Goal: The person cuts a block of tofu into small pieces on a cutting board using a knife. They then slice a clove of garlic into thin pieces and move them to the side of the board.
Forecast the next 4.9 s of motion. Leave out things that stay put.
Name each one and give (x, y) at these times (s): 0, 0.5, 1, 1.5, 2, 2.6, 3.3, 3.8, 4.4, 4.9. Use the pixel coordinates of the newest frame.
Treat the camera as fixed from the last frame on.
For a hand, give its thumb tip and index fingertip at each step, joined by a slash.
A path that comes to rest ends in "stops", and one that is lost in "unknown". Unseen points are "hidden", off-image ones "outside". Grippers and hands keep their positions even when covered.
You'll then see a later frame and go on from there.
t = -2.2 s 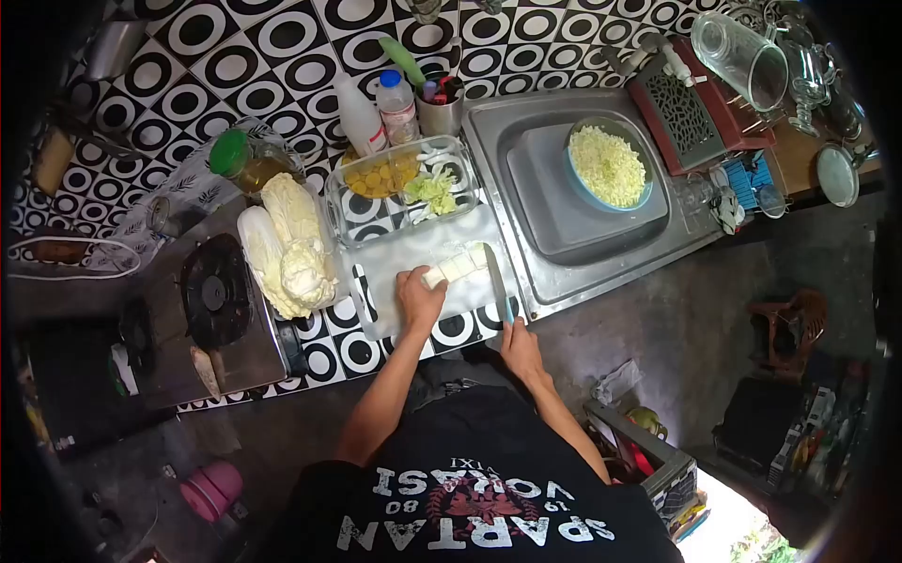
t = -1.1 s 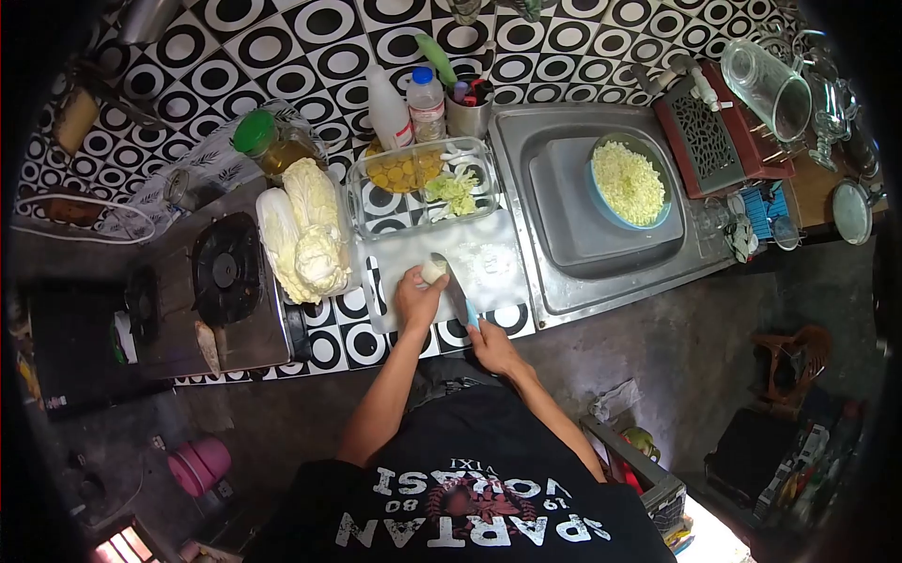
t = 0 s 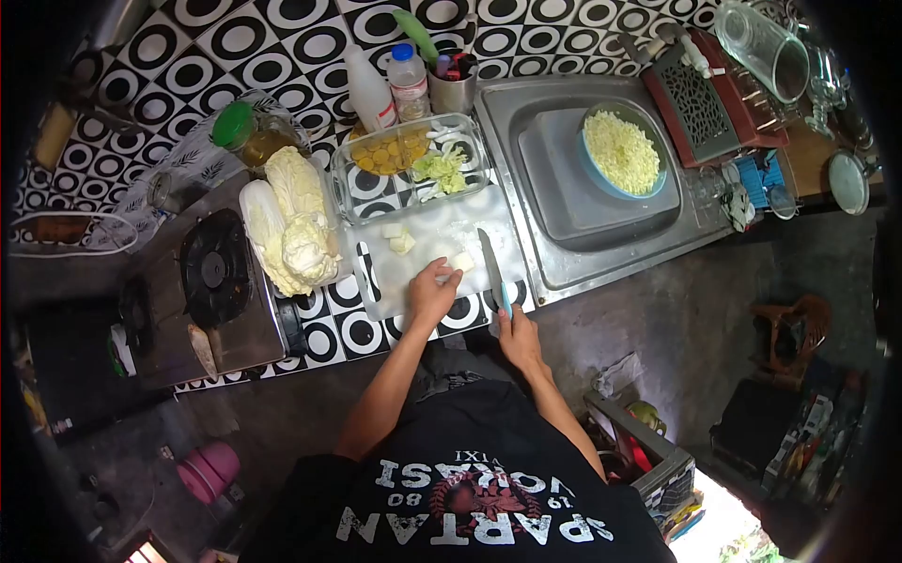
knife with light blue handle: (496, 274) (491, 277) (495, 270) (484, 276) (477, 261) (488, 267) (521, 261) (554, 251) (557, 241) (499, 271)
white tofu-like chunk: (461, 262) (464, 260) (468, 269) (469, 270) (468, 270) (472, 273) (474, 274) (475, 274) (475, 274) (467, 273)
left hand: (458, 272)/(443, 260) (461, 270)/(460, 249) (476, 273)/(463, 263) (470, 276)/(469, 265) (474, 268)/(453, 273) (472, 279)/(466, 269) (508, 270)/(516, 254) (481, 253)/(482, 240) (439, 151)/(425, 140) (474, 281)/(457, 264)
right hand: (502, 310)/(507, 317) (499, 312)/(502, 316) (499, 308)/(501, 314) (493, 315)/(500, 322) (483, 301)/(493, 306) (495, 306)/(504, 309) (527, 300)/(525, 304) (561, 294)/(555, 300) (564, 283)/(561, 290) (519, 303)/(525, 309)

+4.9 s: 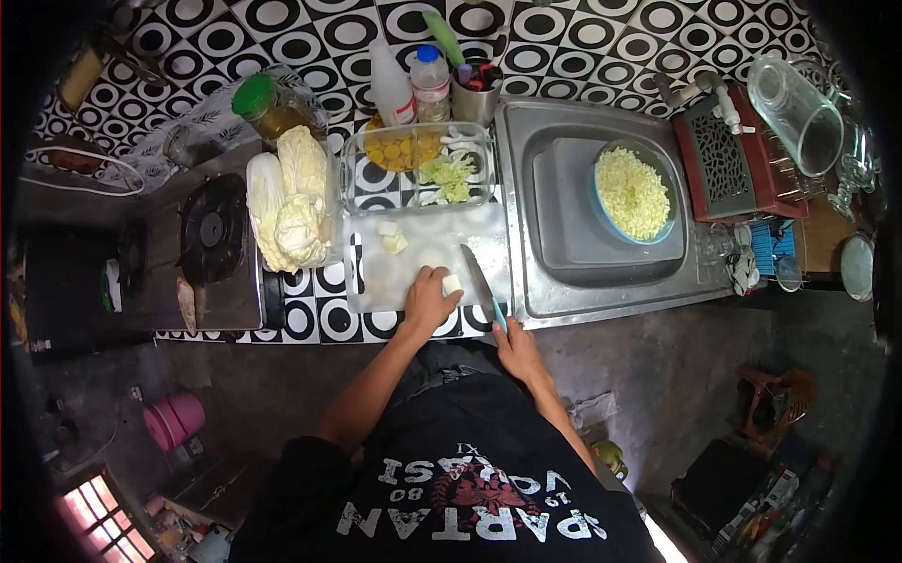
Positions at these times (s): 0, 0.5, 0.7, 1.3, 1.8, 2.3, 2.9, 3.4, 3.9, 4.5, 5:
knife with light blue handle: (483, 289) (483, 286) (469, 284) (456, 288) (454, 277) (455, 273) (453, 277) stops
left hand: (457, 293)/(444, 272) (461, 290)/(455, 269) (440, 283)/(443, 268) (448, 283)/(450, 266) (447, 281)/(450, 264) (446, 280)/(447, 263) (447, 280)/(446, 266) (446, 279)/(446, 265) stops
right hand: (496, 324)/(502, 330) (489, 323)/(494, 330) (477, 323)/(482, 332) (460, 326)/(468, 332) (457, 312)/(465, 318) (459, 312)/(468, 320) (455, 317)/(463, 323) (460, 314)/(468, 320) (454, 315)/(463, 323) (455, 314)/(465, 319) (449, 317)/(458, 322)

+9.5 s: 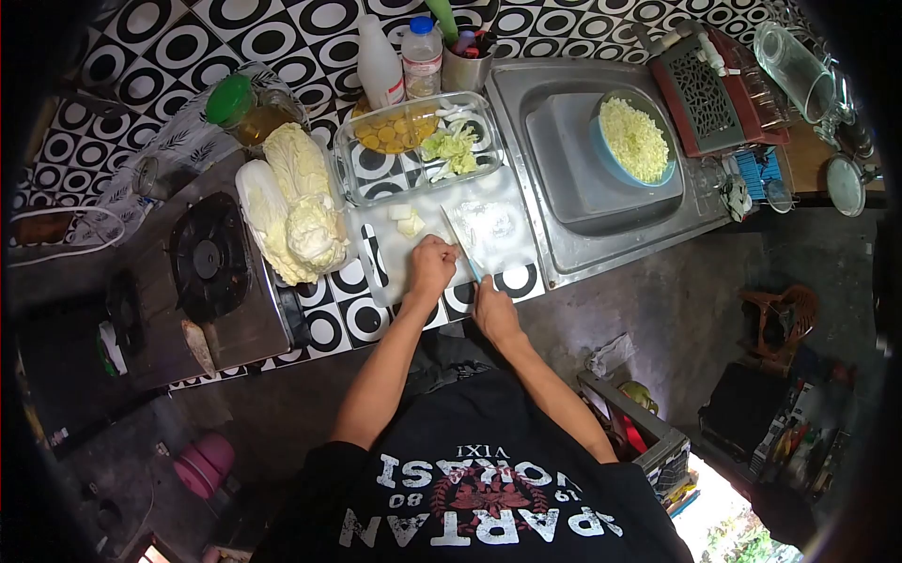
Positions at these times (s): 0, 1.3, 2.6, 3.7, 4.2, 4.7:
knife with light blue handle: (462, 246) (460, 246) (494, 235) (509, 256) (517, 259) (510, 245)
white tofu-like chunk: (455, 251) (452, 254) (495, 236) (547, 210) (507, 219) (505, 214)
left hand: (453, 252)/(454, 251) (448, 255)/(452, 251) (484, 241)/(479, 230) (515, 227)/(505, 209) (494, 231)/(489, 221) (414, 220)/(390, 211)
right hand: (476, 286)/(485, 289) (474, 286)/(483, 292) (515, 266)/(520, 271) (543, 264)/(542, 253) (555, 277)/(557, 267) (536, 280)/(538, 279)

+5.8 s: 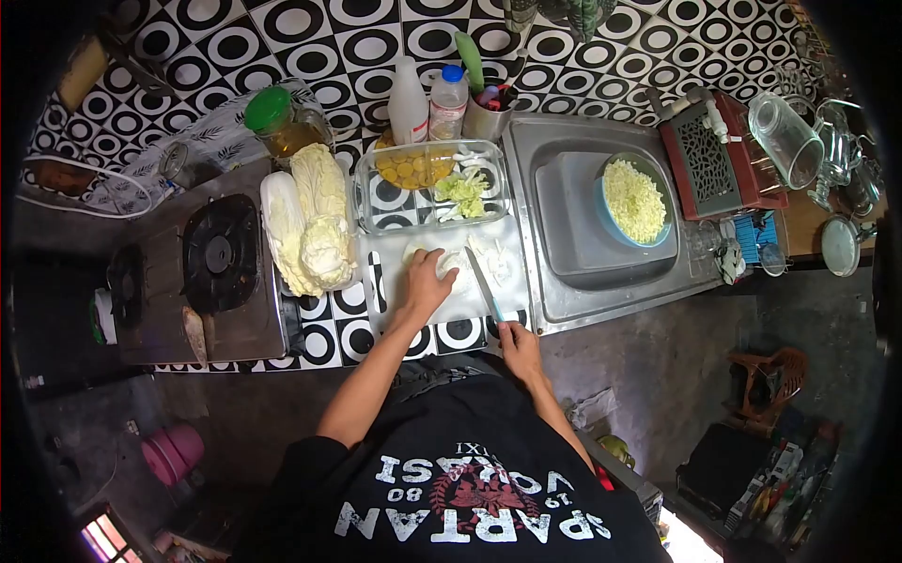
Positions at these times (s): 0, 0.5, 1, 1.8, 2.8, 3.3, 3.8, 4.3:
knife with light blue handle: (486, 289) (482, 294) (479, 303) (469, 290) (480, 301) stops
white tofu-like chunk: (445, 263) (455, 271) (455, 279) stops
left hand: (454, 271)/(443, 255) (459, 281)/(455, 265) (460, 288)/(459, 271) stops
right hand: (501, 324)/(502, 329) (499, 329)/(498, 335) (496, 337)/(501, 344) (479, 322)/(487, 326) (493, 337)/(499, 342) (492, 342)/(500, 347) (490, 339)/(496, 344) (486, 335)/(494, 341)

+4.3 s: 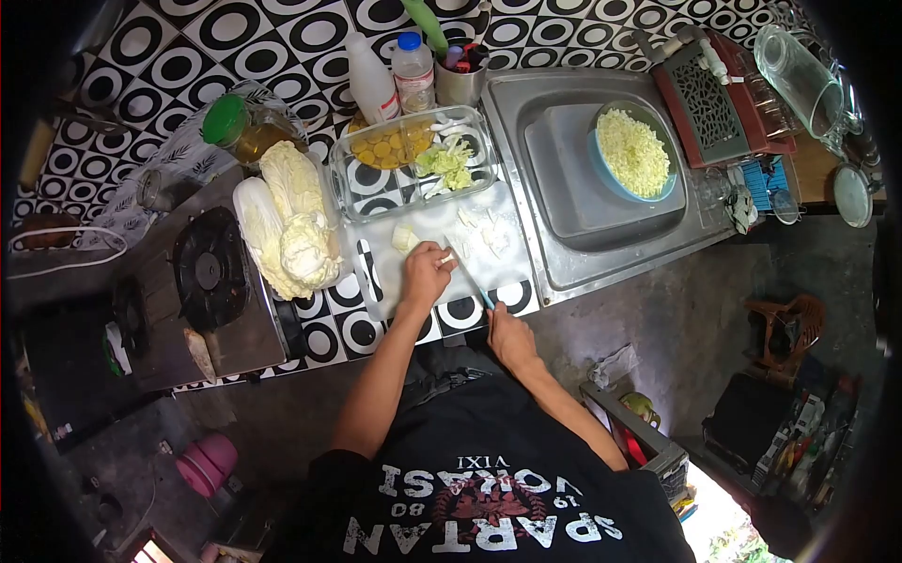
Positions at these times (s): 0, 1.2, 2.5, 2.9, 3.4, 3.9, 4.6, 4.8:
knife with light blue handle: (472, 277) (465, 273) (466, 269) (463, 277) (456, 267) (466, 268) (450, 261) (459, 275)
right hand: (489, 313)/(499, 317) (481, 307)/(492, 310) (482, 305)/(493, 309) (479, 312)/(490, 316) (472, 303)/(483, 306) (480, 307)/(491, 311) (465, 298)/(476, 300) (475, 311)/(487, 314)

